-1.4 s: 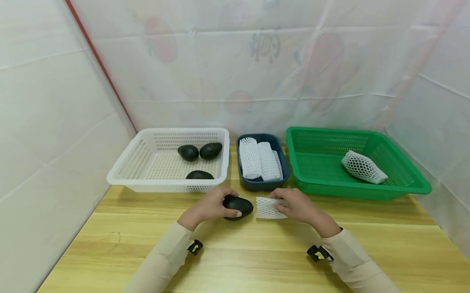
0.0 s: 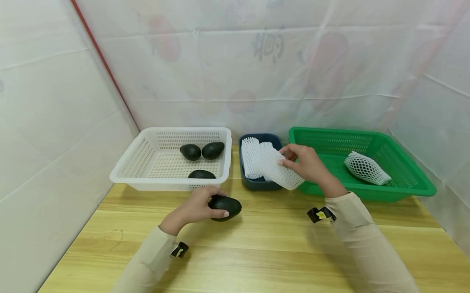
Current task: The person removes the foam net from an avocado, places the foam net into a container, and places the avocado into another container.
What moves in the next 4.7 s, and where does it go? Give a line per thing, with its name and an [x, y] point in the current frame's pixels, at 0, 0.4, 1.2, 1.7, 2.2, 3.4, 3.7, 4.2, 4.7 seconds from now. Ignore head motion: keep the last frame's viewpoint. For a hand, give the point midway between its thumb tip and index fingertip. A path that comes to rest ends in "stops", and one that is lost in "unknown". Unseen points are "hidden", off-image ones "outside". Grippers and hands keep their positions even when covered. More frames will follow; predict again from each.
dark green avocado: [225, 208] [219, 207] [210, 207] [209, 205] [205, 192] [185, 172] [180, 167] [179, 170] [173, 165]
white foam net sleeve: [281, 169] [275, 156] [273, 151] stops
left hand: [230, 207] [222, 206] [214, 207] [214, 202] [208, 189] [186, 169] [181, 164] [179, 161] [182, 165]
right hand: [284, 159] [284, 147] [287, 143] [284, 155] [278, 165] [254, 176] [247, 176] [240, 178] [242, 176]

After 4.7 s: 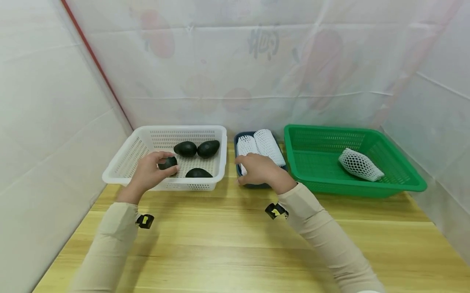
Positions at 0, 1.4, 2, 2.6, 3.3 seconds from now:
dark green avocado: [167, 164] [179, 162] stops
left hand: [177, 164] [222, 169] [234, 170] [247, 174] unknown
right hand: [238, 174] [270, 167] [282, 160] [296, 151] unknown

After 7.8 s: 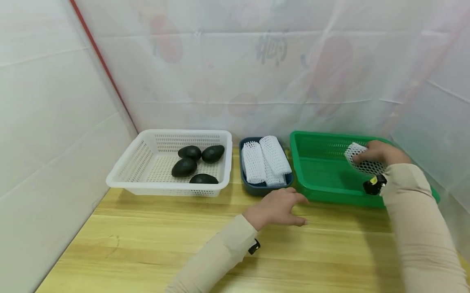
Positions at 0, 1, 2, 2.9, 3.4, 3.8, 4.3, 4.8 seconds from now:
dark green avocado: hidden [357, 167] [338, 171] [313, 179] [302, 184] [293, 189] [281, 198] [270, 207]
white foam net sleeve: hidden [358, 169] [338, 172] [310, 179] [299, 185] [290, 189] [278, 198] [268, 207]
left hand: [314, 216] [282, 205] [265, 204] [250, 209] [243, 211] [237, 212] [232, 214] [227, 215]

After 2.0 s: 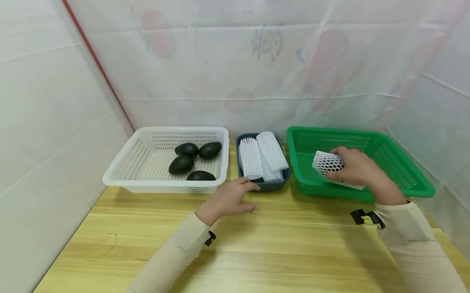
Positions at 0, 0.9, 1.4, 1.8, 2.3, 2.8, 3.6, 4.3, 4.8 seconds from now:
dark green avocado: [334, 166] [309, 174] [298, 179] [289, 184] [277, 193] [267, 202] stops
white foam net sleeve: [333, 167] [306, 174] [295, 179] [286, 184] [274, 193] [264, 202] stops
left hand: [261, 200] [247, 204] [240, 207] [235, 208] [230, 210] [225, 211] [220, 209] [238, 207] [248, 200]
right hand: [334, 164] [310, 174] [298, 180] [289, 185] [277, 195] [266, 204] [268, 200] [274, 202] [284, 204]

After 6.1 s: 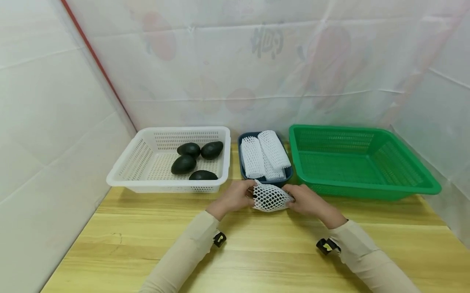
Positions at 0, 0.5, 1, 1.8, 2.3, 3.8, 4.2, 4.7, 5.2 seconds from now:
dark green avocado: [268, 198] [267, 198] [262, 198] [259, 198] [259, 198] [253, 199] [254, 200] [253, 199] [242, 202]
white foam net sleeve: [272, 198] [273, 198] [273, 199] [274, 199] [271, 200] [275, 202] [270, 202] [270, 202] [285, 204]
left hand: [259, 197] [260, 197] [257, 200] [253, 199] [257, 199] [253, 201] [258, 201] [257, 202] [245, 205]
right hand: [288, 200] [288, 201] [296, 204] [296, 202] [280, 202] [285, 202] [275, 203] [275, 202] [292, 201]

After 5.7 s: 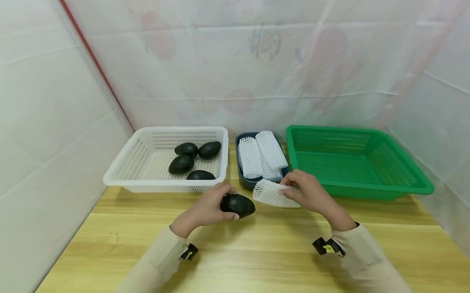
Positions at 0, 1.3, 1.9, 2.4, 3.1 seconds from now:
dark green avocado: [238, 206] [224, 194] [217, 188] [209, 180] [197, 170]
white foam net sleeve: [276, 195] [268, 153] [268, 154] [267, 150] [267, 150]
left hand: [240, 208] [226, 196] [219, 189] [209, 180] [198, 171]
right hand: [286, 191] [280, 141] [277, 148] [271, 155] [257, 167]

